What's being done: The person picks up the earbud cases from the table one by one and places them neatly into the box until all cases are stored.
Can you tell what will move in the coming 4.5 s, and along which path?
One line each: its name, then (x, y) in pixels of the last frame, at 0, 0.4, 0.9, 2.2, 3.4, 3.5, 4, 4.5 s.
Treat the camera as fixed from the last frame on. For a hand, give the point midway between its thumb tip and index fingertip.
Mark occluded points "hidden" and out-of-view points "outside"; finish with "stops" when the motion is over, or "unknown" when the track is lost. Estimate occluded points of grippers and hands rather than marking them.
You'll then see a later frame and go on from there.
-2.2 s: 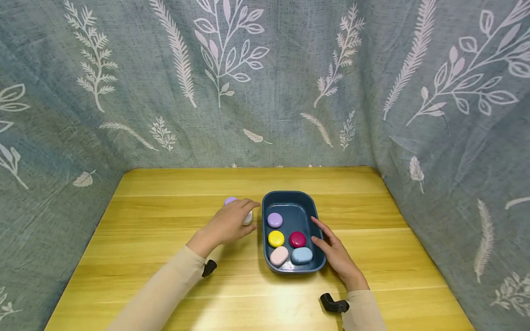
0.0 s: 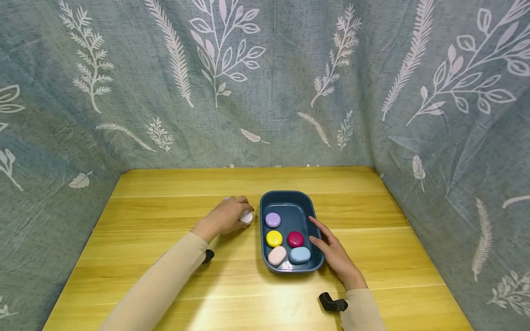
white oval earbud case: (244, 217) (246, 215) (252, 211) (279, 213) (292, 219) stops
left hand: (258, 216) (258, 214) (264, 212) (289, 214) (303, 218) stops

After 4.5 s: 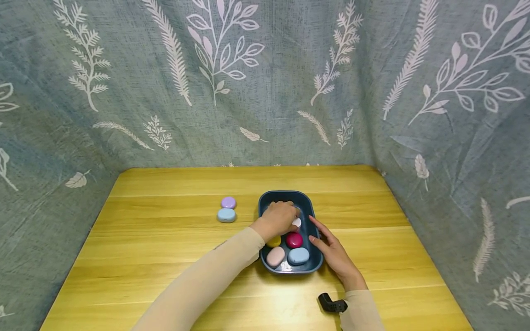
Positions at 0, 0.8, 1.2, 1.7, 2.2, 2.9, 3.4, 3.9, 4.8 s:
left hand: (305, 220) (301, 221) (300, 221) (301, 219) (297, 214) (286, 211) (274, 209) (261, 209) (241, 213)

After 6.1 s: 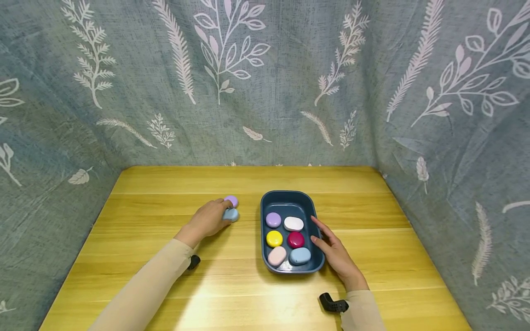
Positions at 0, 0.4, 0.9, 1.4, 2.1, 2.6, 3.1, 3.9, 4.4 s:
light blue oval earbud case: (229, 214) (230, 213) (231, 211) (236, 209) (246, 205) (256, 201) (265, 199) (278, 197) (287, 199)
left hand: (240, 213) (241, 212) (241, 210) (246, 208) (255, 205) (263, 201) (272, 199) (285, 197) (293, 198)

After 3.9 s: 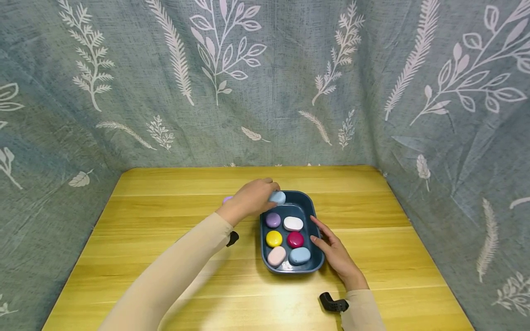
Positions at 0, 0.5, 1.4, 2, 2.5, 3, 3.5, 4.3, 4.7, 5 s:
light blue oval earbud case: (277, 197) (285, 199) (295, 204) (296, 205) (294, 207) stops
left hand: (284, 197) (292, 198) (301, 202) (303, 201) (302, 203) (301, 203) (300, 206) (304, 203) stops

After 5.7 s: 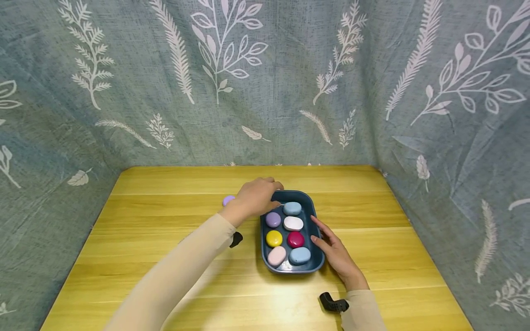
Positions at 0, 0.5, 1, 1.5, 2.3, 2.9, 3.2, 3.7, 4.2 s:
left hand: (287, 196) (274, 193) (260, 194) (248, 195) (242, 200) (242, 200) (242, 200) (241, 199) (246, 198)

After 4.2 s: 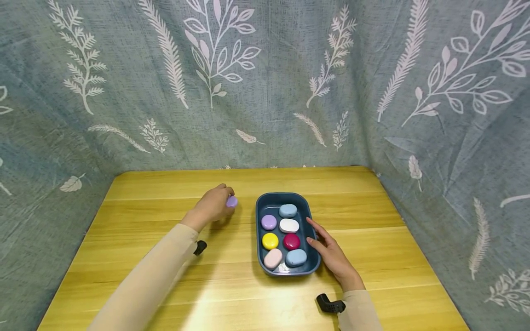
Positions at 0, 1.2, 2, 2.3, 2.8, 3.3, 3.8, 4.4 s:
round lavender earbud case: (231, 201) (248, 200) (264, 202) (269, 204) (272, 207) (272, 210) (273, 212) hidden
left hand: (241, 200) (258, 200) (273, 201) (277, 203) (280, 206) stops

